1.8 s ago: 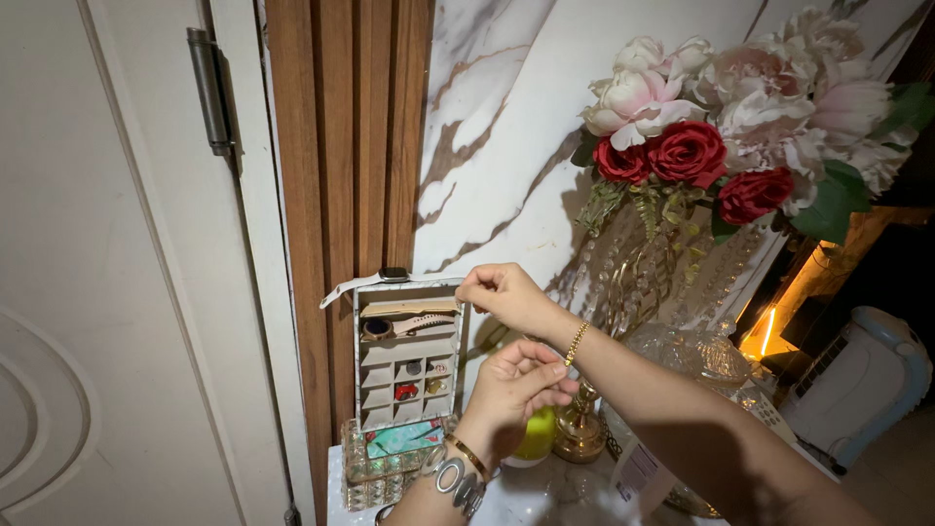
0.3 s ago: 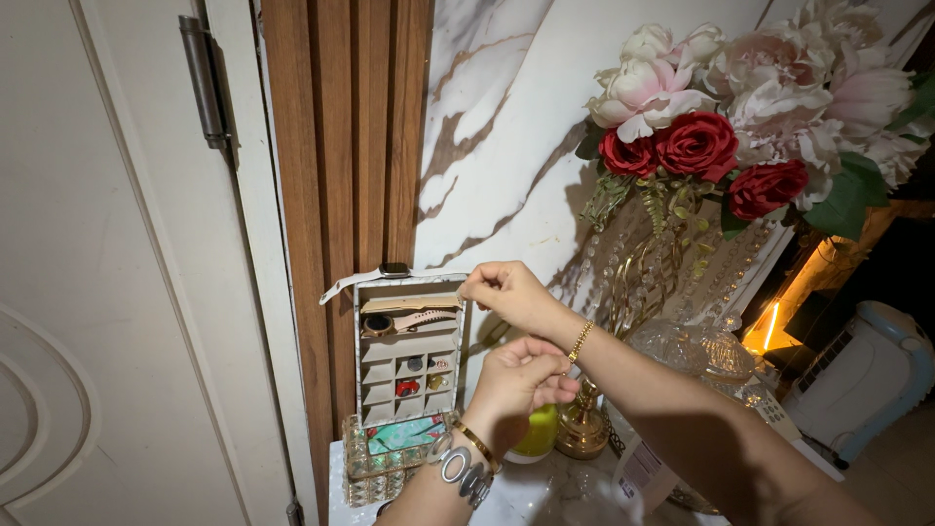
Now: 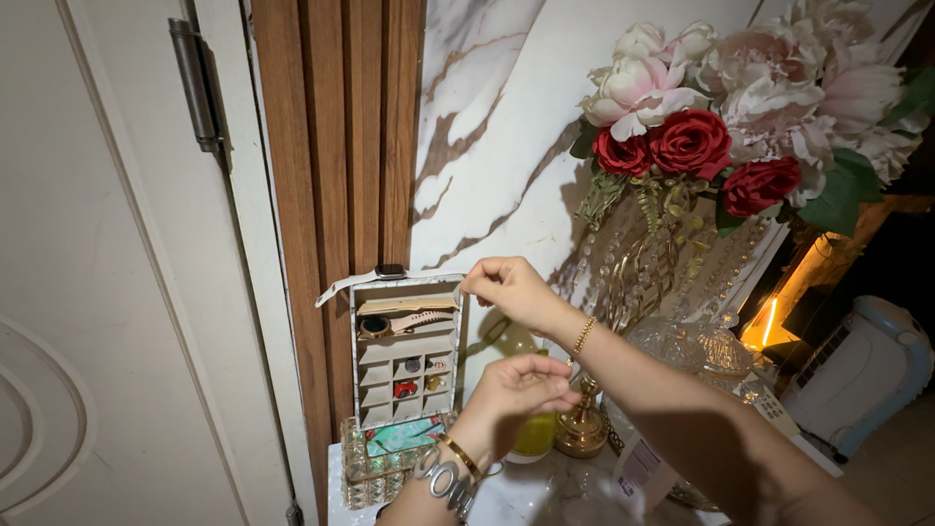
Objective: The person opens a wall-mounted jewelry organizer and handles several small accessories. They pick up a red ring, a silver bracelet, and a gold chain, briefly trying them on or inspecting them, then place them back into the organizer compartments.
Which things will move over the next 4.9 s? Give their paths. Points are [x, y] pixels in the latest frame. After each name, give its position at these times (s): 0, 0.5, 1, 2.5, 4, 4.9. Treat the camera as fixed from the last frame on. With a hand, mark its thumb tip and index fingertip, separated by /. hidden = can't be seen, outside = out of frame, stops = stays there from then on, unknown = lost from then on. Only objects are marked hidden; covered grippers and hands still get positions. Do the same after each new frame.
left hand: [561, 385]/[564, 374] [566, 374]/[552, 368] [568, 374]/[550, 370] [556, 364]/[541, 360] [557, 389]/[557, 380] [513, 431]/[502, 422]
right hand: [464, 284]/[464, 293] [460, 292]/[457, 300] [454, 298]/[455, 305] [442, 297]/[447, 301] [461, 304]/[467, 312] [409, 347]/[415, 348]

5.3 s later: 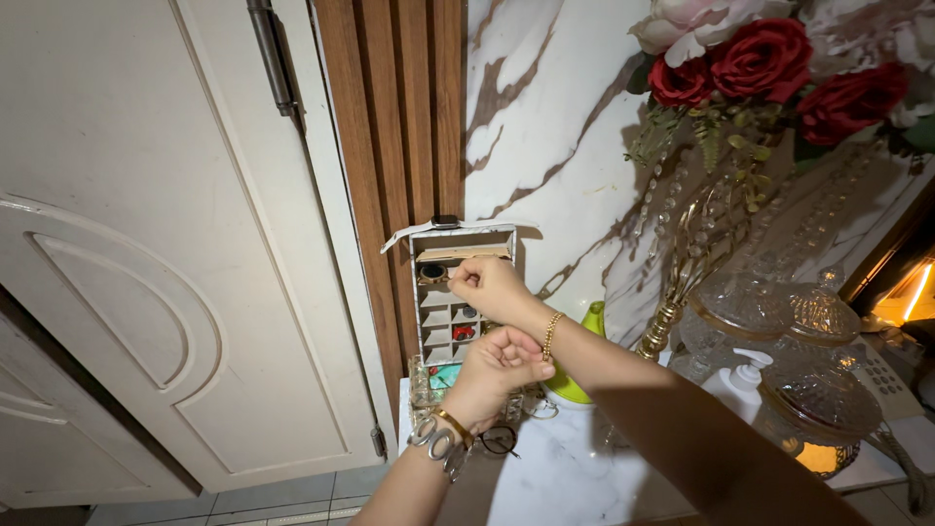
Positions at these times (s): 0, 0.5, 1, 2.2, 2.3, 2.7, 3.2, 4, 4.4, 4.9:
red ring-style finger counter: [463, 333] [463, 333] [463, 333] [463, 333] [463, 333] [460, 337] [457, 340] [484, 289] [515, 260] [494, 283]
left hand: [548, 365]/[540, 350] [577, 365]/[575, 359] [572, 380]/[558, 368] [559, 340]/[554, 336] [557, 345]/[546, 339] [461, 320]/[456, 319] [454, 350]/[450, 349] [477, 281]/[483, 272] [485, 303]/[504, 265] [505, 326]/[520, 286]
right hand: [454, 285]/[458, 288] [479, 280]/[487, 286] [488, 302]/[494, 301] [487, 315]/[488, 306] [483, 321]/[485, 312] [484, 337]/[481, 333] [465, 345]/[467, 341] [492, 294]/[485, 273] [512, 276]/[509, 245] [497, 303]/[486, 269]

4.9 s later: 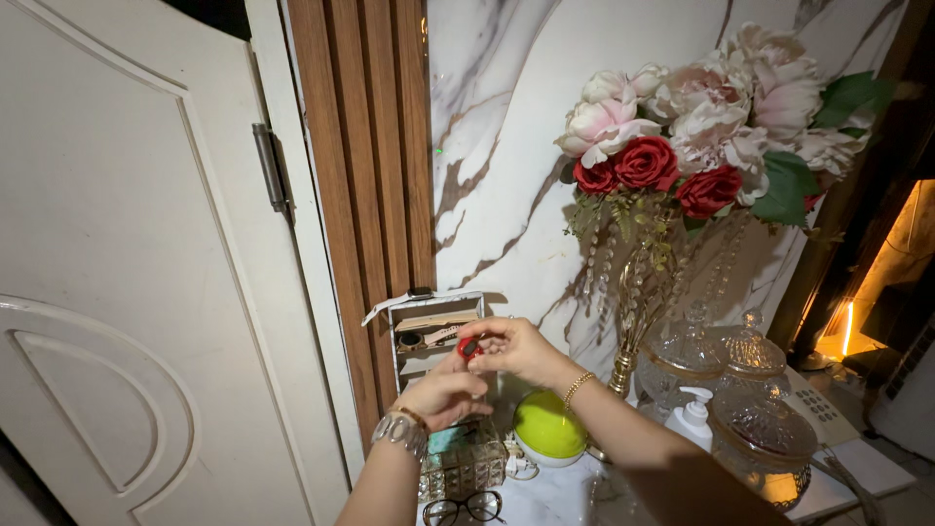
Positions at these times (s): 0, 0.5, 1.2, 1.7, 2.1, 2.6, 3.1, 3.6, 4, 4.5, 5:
red ring-style finger counter: [469, 348] [454, 336] [452, 347] [405, 251] [395, 233] [392, 185] [403, 256] [457, 264] [450, 312] [449, 312] [448, 320]
silver ring with stone: hidden hidden [428, 348] hidden hidden hidden hidden hidden [426, 307] [421, 314] hidden
left hand: [482, 387]/[493, 350] [467, 321]/[483, 326] [471, 353]/[447, 303] [418, 220]/[386, 240] [355, 226]/[394, 200] [342, 195]/[401, 148] [355, 261]/[409, 210] [474, 267]/[467, 257] [433, 317]/[442, 272] [436, 323]/[432, 272] [399, 284]/[415, 285]
right hand: [474, 365]/[461, 335] [470, 359]/[442, 320] [478, 352]/[473, 301] [474, 230]/[483, 226] [543, 196]/[513, 186] [548, 181]/[516, 166] [561, 230]/[527, 209] [482, 276]/[475, 271] [474, 312]/[474, 279] [466, 318]/[468, 281] [509, 263]/[490, 261]

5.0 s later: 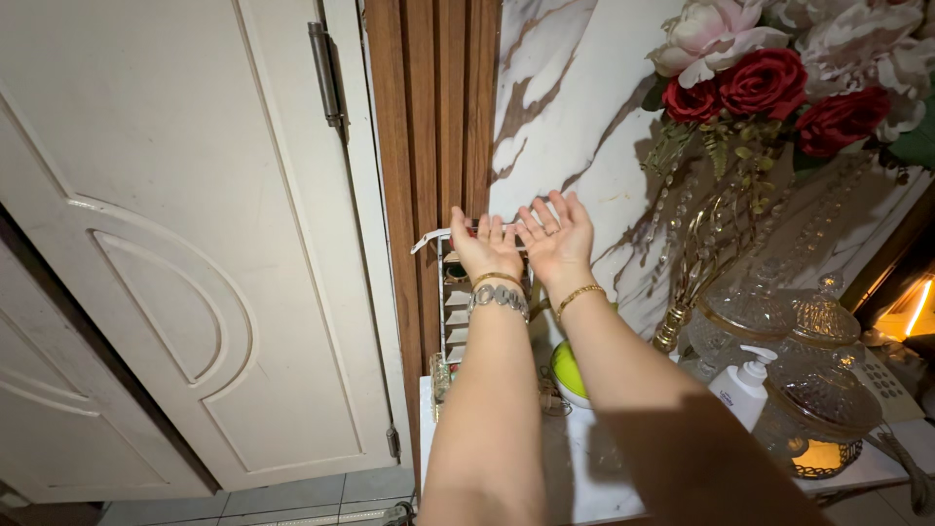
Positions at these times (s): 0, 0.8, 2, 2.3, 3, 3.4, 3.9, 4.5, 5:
red ring-style finger counter: [505, 247] [507, 259] [509, 254] [511, 260] [525, 258] [530, 257] [533, 257] [516, 346] [505, 340]
left hand: [452, 208]/[467, 212] [452, 224]/[553, 262] [452, 205]/[538, 253] [459, 205]/[542, 261] [462, 222]/[524, 264] [510, 249]/[511, 257] [496, 264]/[491, 269] [481, 375]/[482, 376] [473, 368]/[474, 364]
right hand: [573, 195]/[550, 191] [564, 251]/[543, 228] [509, 280]/[498, 245] [508, 284]/[491, 247] [517, 281]/[510, 248] [520, 274]/[526, 250] [524, 278]/[525, 253] [516, 361]/[516, 344] [499, 359]/[491, 343]

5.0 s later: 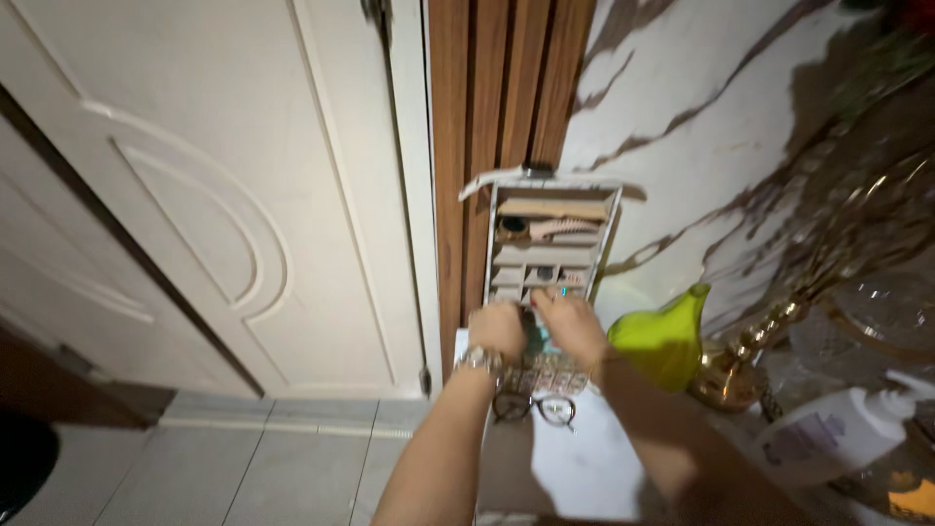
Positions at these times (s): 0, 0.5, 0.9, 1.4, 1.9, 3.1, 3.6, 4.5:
red ring-style finger counter: [555, 308] [544, 299] [535, 292] [542, 300] [552, 308] [552, 308] [552, 308] hidden
silver ring with stone: hidden hidden hidden hidden hidden hidden [626, 240] [581, 254]
left hand: [512, 325]/[514, 320] [519, 312]/[517, 314] [522, 320]/[522, 319] [551, 309]/[548, 290] [546, 134]/[671, 114] [562, 174]/[645, 227] [602, 233]/[603, 238] [573, 274]/[564, 263]
right hand: [544, 321]/[537, 302] [542, 305]/[535, 293] [539, 300]/[534, 294] [570, 271]/[568, 258] [654, 193]/[630, 161] [651, 225]/[647, 198] [616, 256]/[638, 191] [597, 258]/[594, 250]

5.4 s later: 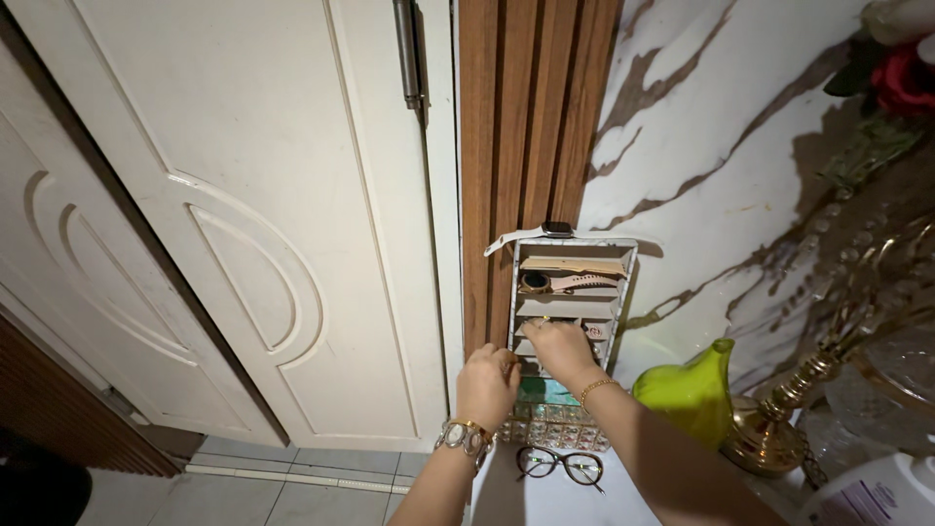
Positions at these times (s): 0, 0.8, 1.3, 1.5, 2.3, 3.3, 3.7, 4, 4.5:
left hand: [516, 364]/[512, 363] [554, 260]/[594, 273] [649, 263]/[649, 272] [669, 276]/[670, 288] [641, 285]/[653, 281] [635, 277]/[648, 299] [622, 281]/[637, 298] [613, 275]/[629, 298] [586, 286]/[608, 301]
right hand: [536, 337]/[532, 335] [709, 221]/[612, 205] [806, 230]/[672, 197] [805, 240]/[664, 211] [711, 261]/[603, 284] [695, 305]/[625, 318] [648, 337]/[611, 327] [633, 353]/[599, 333] [602, 364]/[567, 317]

